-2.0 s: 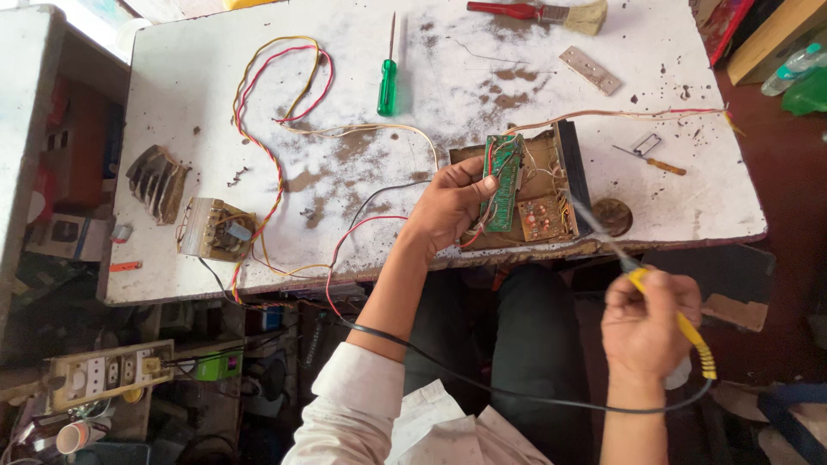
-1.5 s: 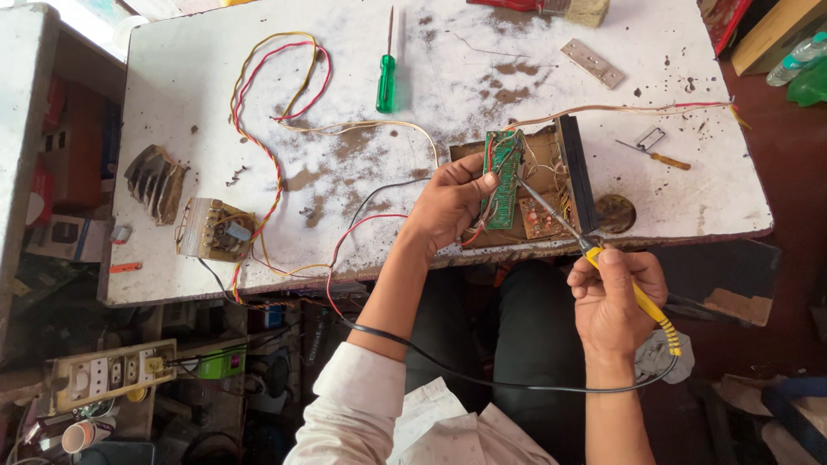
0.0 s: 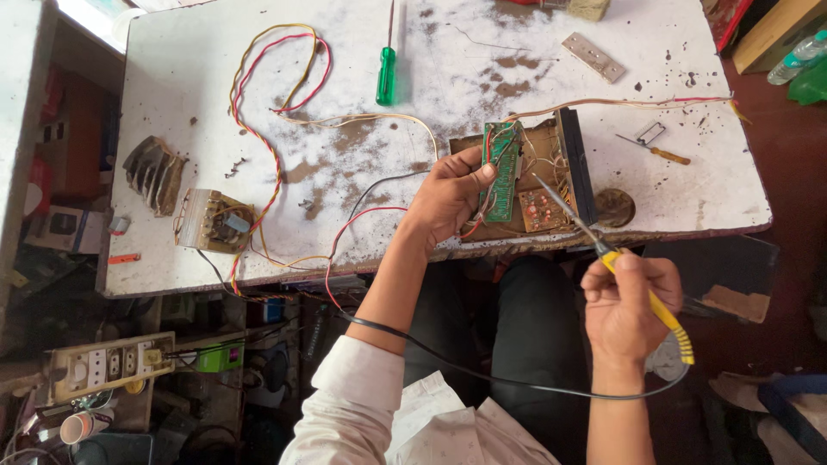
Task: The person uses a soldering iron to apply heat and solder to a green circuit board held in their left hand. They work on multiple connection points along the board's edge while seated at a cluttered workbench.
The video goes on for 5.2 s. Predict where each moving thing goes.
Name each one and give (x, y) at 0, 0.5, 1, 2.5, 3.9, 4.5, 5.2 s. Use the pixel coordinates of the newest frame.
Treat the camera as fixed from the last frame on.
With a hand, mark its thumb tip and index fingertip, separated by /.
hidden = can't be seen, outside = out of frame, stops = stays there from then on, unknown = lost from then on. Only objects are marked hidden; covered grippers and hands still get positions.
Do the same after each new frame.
yellow-handled soldering iron: (610, 258) (591, 254) (586, 256) (590, 254) (598, 258) (593, 256) (586, 259)
right hand: (627, 261)/(628, 269) (608, 252)/(608, 260) (604, 251)/(603, 261) (606, 251)/(609, 260) (615, 257)/(618, 265) (610, 254)/(613, 264) (602, 256)/(602, 262)

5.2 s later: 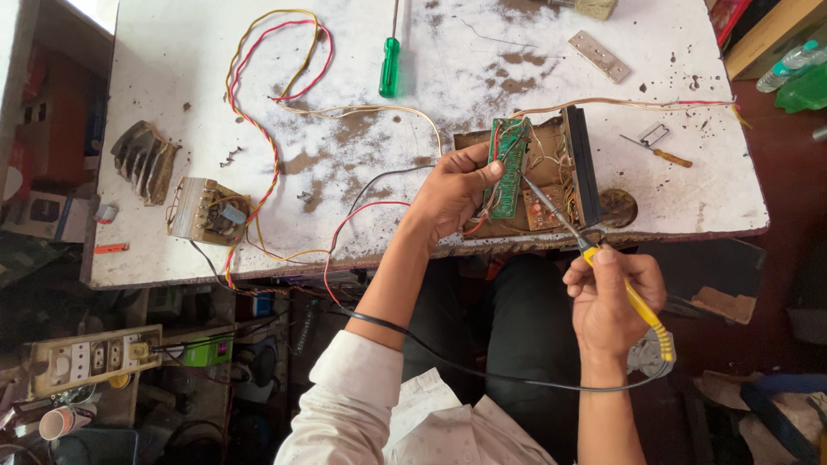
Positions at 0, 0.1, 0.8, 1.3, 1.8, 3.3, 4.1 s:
yellow-handled soldering iron: (591, 256) (583, 257) (649, 269) (594, 252) (595, 252) (628, 266) (593, 250)
right hand: (607, 253)/(607, 259) (598, 259)/(602, 262) (675, 272)/(673, 281) (611, 250)/(613, 259) (613, 249)/(615, 260) (648, 268)/(651, 277) (612, 245)/(611, 256)

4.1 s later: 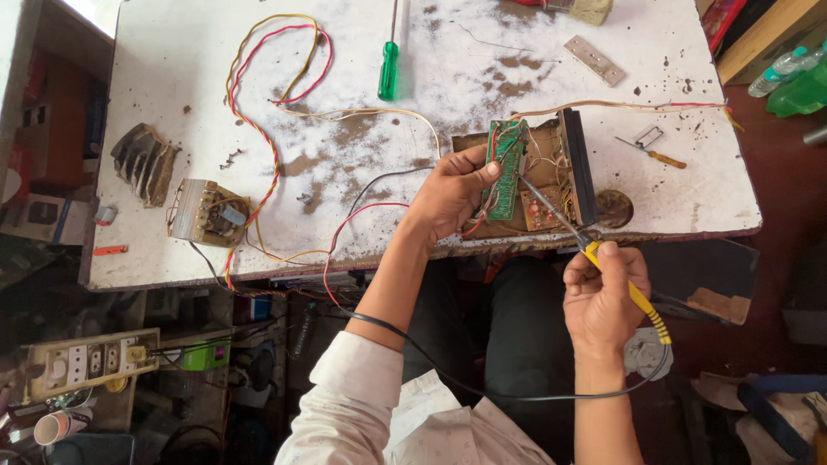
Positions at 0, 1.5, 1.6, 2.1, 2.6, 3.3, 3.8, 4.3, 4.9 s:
yellow-handled soldering iron: (592, 251) (591, 253) (590, 251) (573, 256) (684, 273) (589, 254) (590, 254) (591, 254) (581, 257)
right hand: (611, 246)/(609, 257) (608, 249)/(610, 260) (607, 250)/(609, 258) (586, 258)/(591, 258) (713, 269)/(685, 287) (607, 250)/(609, 260) (607, 251)/(607, 261) (608, 250)/(608, 262) (596, 257)/(598, 264)

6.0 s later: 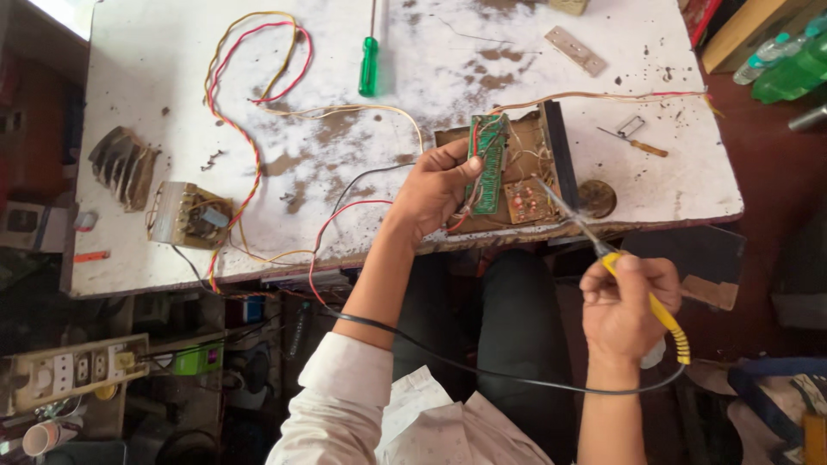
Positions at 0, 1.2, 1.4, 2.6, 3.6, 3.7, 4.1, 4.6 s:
yellow-handled soldering iron: (610, 261) (579, 246) (575, 248) (629, 265) (588, 251) (584, 249) stops
right hand: (628, 262)/(631, 270) (596, 244)/(598, 256) (592, 245)/(592, 256) (655, 267)/(655, 277) (606, 248)/(607, 258) (601, 246)/(602, 255) stops

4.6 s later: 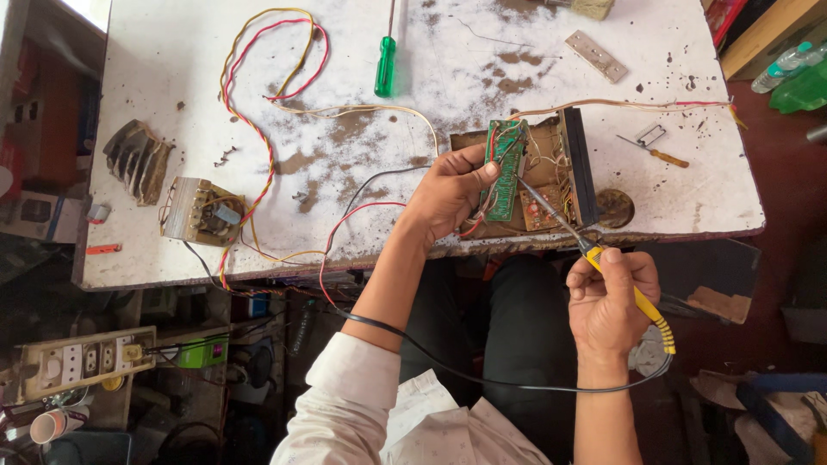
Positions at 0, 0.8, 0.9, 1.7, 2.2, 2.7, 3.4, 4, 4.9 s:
yellow-handled soldering iron: (594, 256) (689, 283) (691, 277) (662, 276) (597, 257) (597, 254) (594, 259) (595, 258) (669, 280)
right hand: (612, 254)/(615, 266) (721, 278)/(688, 298) (723, 273)/(700, 282) (678, 276)/(679, 291) (615, 253)/(616, 262) (615, 251)/(617, 262) (614, 256)/(614, 267) (612, 255)/(615, 266) (693, 279)/(683, 292)

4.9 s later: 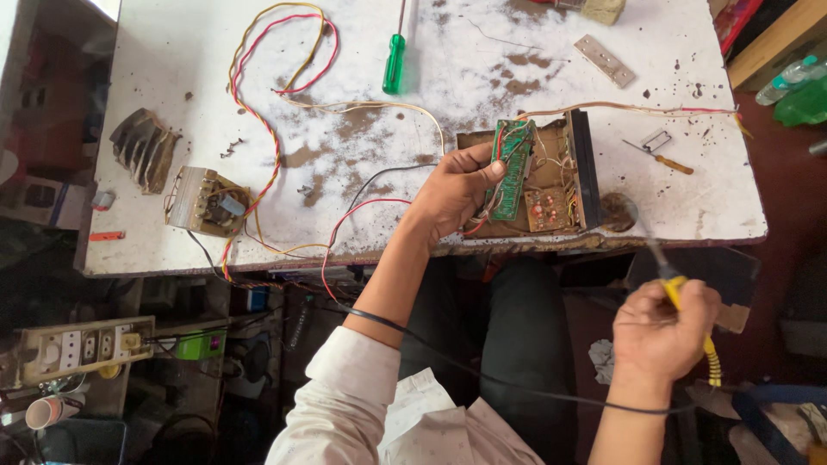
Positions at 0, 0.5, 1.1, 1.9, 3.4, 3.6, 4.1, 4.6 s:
yellow-handled soldering iron: (673, 285) (599, 262) (600, 261) (687, 282) (597, 260) (592, 263) (675, 287) (601, 270)
right hand: (698, 285)/(687, 298) (616, 260)/(618, 269) (618, 260)/(620, 272) (717, 282)/(695, 287) (615, 257)/(616, 268) (610, 259)/(608, 270) (703, 283)/(676, 295) (618, 271)/(621, 282)

